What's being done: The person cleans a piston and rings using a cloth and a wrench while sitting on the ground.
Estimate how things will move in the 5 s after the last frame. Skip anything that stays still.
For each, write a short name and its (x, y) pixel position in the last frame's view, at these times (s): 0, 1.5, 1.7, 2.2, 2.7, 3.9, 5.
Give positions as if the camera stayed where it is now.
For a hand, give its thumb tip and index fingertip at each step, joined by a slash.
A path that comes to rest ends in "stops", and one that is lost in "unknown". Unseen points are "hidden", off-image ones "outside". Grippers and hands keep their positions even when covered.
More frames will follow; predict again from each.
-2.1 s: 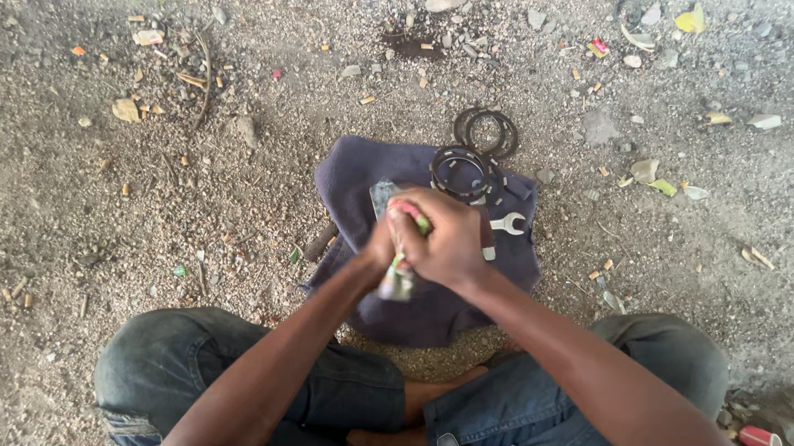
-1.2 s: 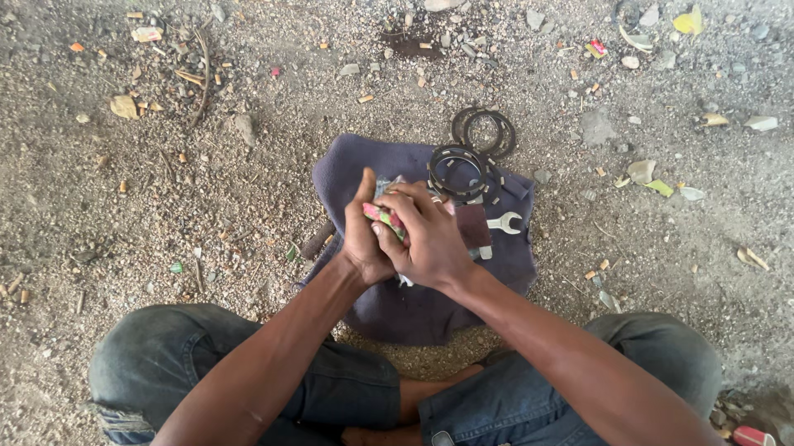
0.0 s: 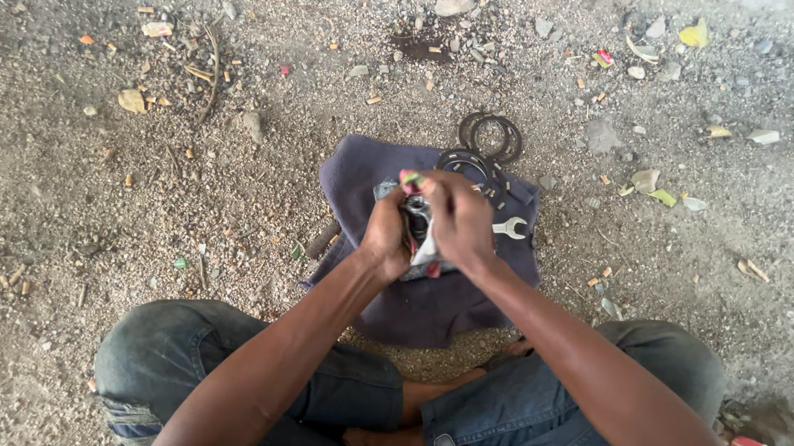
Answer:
metal piston: (416, 221) (406, 235) (407, 231) (411, 220) (412, 231) (381, 192) (413, 216)
floral rag: (423, 235) (410, 213) (407, 222) (441, 224) (434, 232) (404, 272) (404, 272)
maroon sandpaper with teal backing: (488, 229) (488, 229) (488, 229) hidden hidden (472, 226) (413, 200)
left hand: (405, 189)/(434, 197) (399, 197)/(420, 200) (396, 196)/(416, 199) (416, 175)/(436, 192) (417, 170)/(444, 208) (362, 160)/(410, 181) (397, 191)/(418, 205)
right hand: (430, 183)/(419, 180) (418, 204)/(409, 188) (400, 230)/(407, 178) (440, 188)/(431, 178) (421, 246)/(409, 208) (460, 235)/(486, 201) (423, 207)/(415, 185)

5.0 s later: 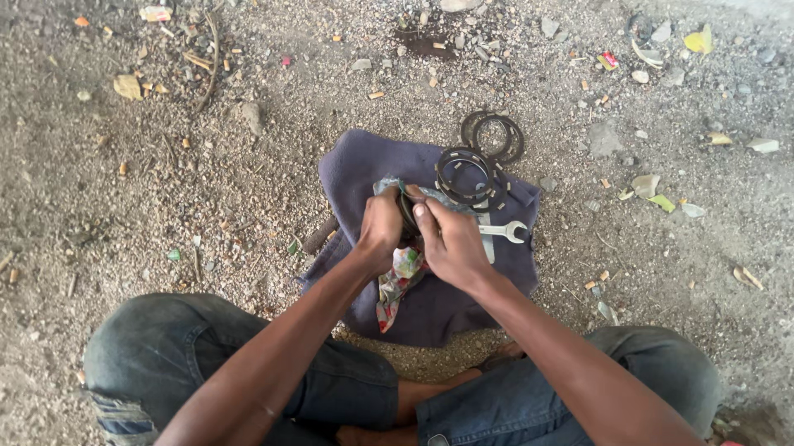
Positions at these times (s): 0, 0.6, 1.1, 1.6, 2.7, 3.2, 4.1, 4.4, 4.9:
metal piston: (406, 214) (404, 206) (402, 199) (401, 199) (390, 189) (394, 187) (390, 188) (390, 211) (399, 219)
maroon sandpaper with teal backing: (407, 198) (403, 202) (419, 196) (419, 206) (420, 198) (422, 197) (423, 200) (397, 201) (401, 191)
left hand: (391, 189)/(411, 204) (384, 190)/(402, 206) (398, 168)/(394, 172) (387, 166)/(379, 166) (399, 170)/(387, 159) (406, 171)/(397, 164) (398, 180)/(390, 177) (383, 188)/(404, 194) (392, 192)/(417, 203)
right hand: (417, 206)/(409, 184) (413, 221)/(404, 198) (426, 203)/(413, 183) (423, 194)/(407, 193) (436, 194)/(413, 187) (438, 193)/(418, 193) (435, 192)/(420, 183) (409, 224)/(404, 227) (418, 212)/(402, 189)

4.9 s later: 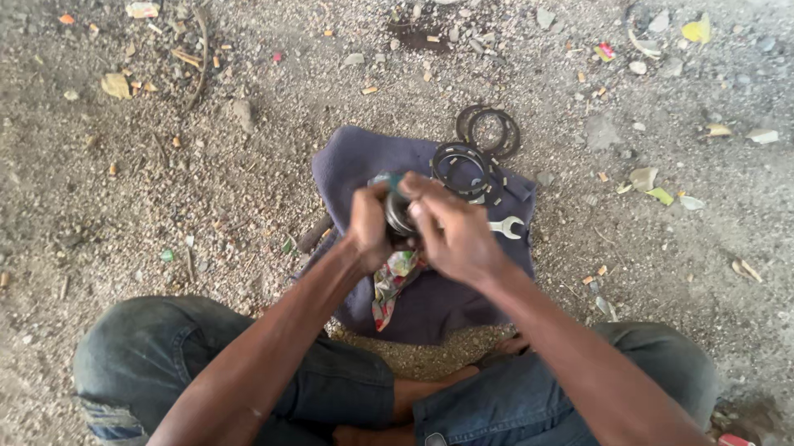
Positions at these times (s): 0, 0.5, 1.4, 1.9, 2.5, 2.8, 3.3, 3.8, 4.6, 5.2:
metal piston: (398, 214) (390, 216) (387, 208) (402, 200) (409, 200) (397, 215) (405, 224) (406, 216) (400, 215) (390, 196)
maroon sandpaper with teal backing: (399, 187) (381, 191) (378, 198) (379, 218) (386, 217) (390, 199) (393, 193) (397, 187) (394, 197) (382, 218)
left hand: (390, 188)/(416, 198) (387, 193)/(413, 194) (394, 178)/(410, 185) (392, 177)/(409, 190) (396, 178)/(417, 185) (392, 190)/(416, 193) (400, 193)/(427, 194) (398, 191)/(423, 196) (387, 189)/(414, 195) (376, 181)/(397, 181)
right hand: (418, 207)/(400, 184) (403, 211)/(392, 189) (405, 227)/(395, 195) (412, 231)/(393, 214) (408, 230)/(391, 210) (413, 209)/(396, 193) (411, 206)/(397, 183) (413, 202)/(398, 181) (417, 217)/(407, 187) (399, 241)/(388, 212)

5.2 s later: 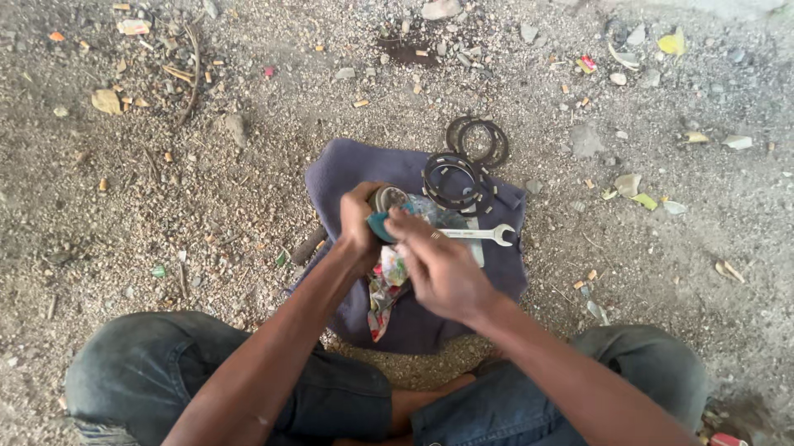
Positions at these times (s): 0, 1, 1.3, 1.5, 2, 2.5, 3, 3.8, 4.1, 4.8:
metal piston: (388, 204) (398, 215) (394, 202) (403, 213) (390, 214) (393, 195) (394, 205) (402, 212) (394, 204) (392, 205)
maroon sandpaper with teal backing: (381, 225) (398, 196) (388, 213) (442, 180) (390, 200) (392, 198) (397, 194) (415, 205) (392, 208) (396, 202)
left hand: (374, 190)/(395, 190) (387, 188)/(406, 196) (379, 184)/(399, 188) (388, 185)/(413, 191) (372, 191)/(382, 195) (371, 171)/(375, 172) (376, 177)/(378, 177) (387, 185)/(393, 183) (377, 180)/(382, 182) (384, 185)/(394, 182)
right hand: (398, 248)/(387, 220) (421, 225)/(412, 202) (409, 240)/(400, 211) (447, 185)/(439, 177) (411, 233)/(404, 208) (411, 232)/(403, 208) (417, 225)/(405, 211) (422, 219)/(415, 200) (406, 238)/(399, 214) (420, 237)/(412, 208)

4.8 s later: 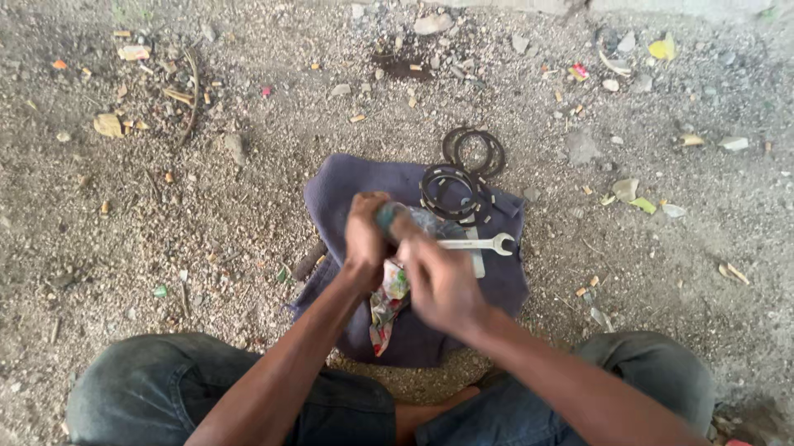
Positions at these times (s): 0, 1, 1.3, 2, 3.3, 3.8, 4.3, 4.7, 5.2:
metal piston: (386, 222) (374, 221) (382, 227) hidden (394, 227) (397, 239) (400, 252) (388, 234) (397, 234)
maroon sandpaper with teal backing: (388, 219) (385, 234) (391, 243) (384, 242) (406, 242) (393, 238) (393, 229) (391, 225) (395, 214)
left hand: (377, 203)/(387, 199) (365, 208)/(394, 210) (381, 211)/(403, 218) (396, 215)/(417, 234) (384, 210)/(410, 218) (386, 210)/(409, 220) (394, 216)/(416, 229) (383, 206)/(410, 215) (386, 207)/(409, 220)
right hand: (413, 254)/(404, 225) (397, 257)/(378, 238) (409, 264)/(383, 254) (411, 261)/(380, 257) (415, 256)/(394, 246) (415, 256)/(392, 248) (416, 247)/(394, 230) (412, 247)/(391, 229) (409, 232)/(394, 214)

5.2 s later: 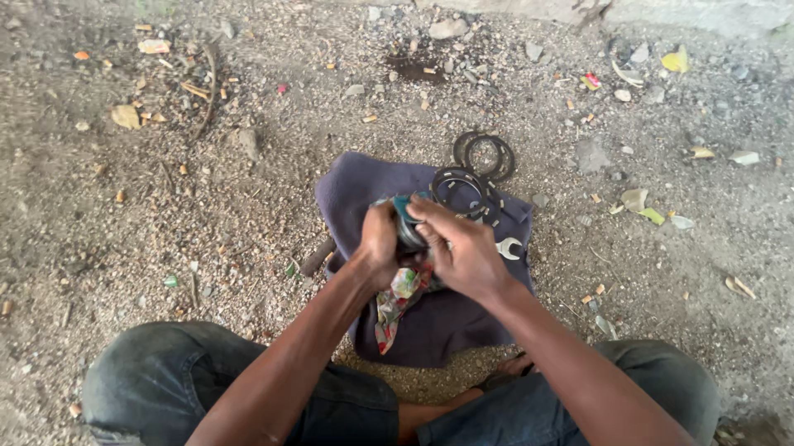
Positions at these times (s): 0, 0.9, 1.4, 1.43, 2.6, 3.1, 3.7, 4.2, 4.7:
metal piston: (407, 232) (399, 224) (398, 222) (396, 221) (390, 215) (363, 200) (396, 222) (396, 240) (389, 246)
floral rag: (399, 300) (399, 300) (399, 300) (399, 300) (399, 300) (399, 300) (424, 313) (417, 313) (417, 313)
maroon sandpaper with teal backing: (407, 211) (405, 213) (412, 217) (411, 223) (403, 234) (447, 228) (458, 267) (462, 193) (406, 246)
left hand: (397, 204)/(419, 218) (388, 204)/(412, 203) (384, 202)/(408, 204) (383, 202)/(407, 203) (366, 194)/(385, 196) (320, 171)/(367, 184) (413, 238)/(398, 209) (411, 267)/(388, 219) (403, 254)/(393, 221)
right hand: (421, 229)/(407, 211) (416, 242)/(408, 220) (425, 245)/(412, 226) (423, 246)/(410, 227) (416, 251)/(405, 230) (442, 224)/(435, 215) (452, 258)/(455, 259) (461, 192)/(462, 182) (399, 273)/(397, 241)

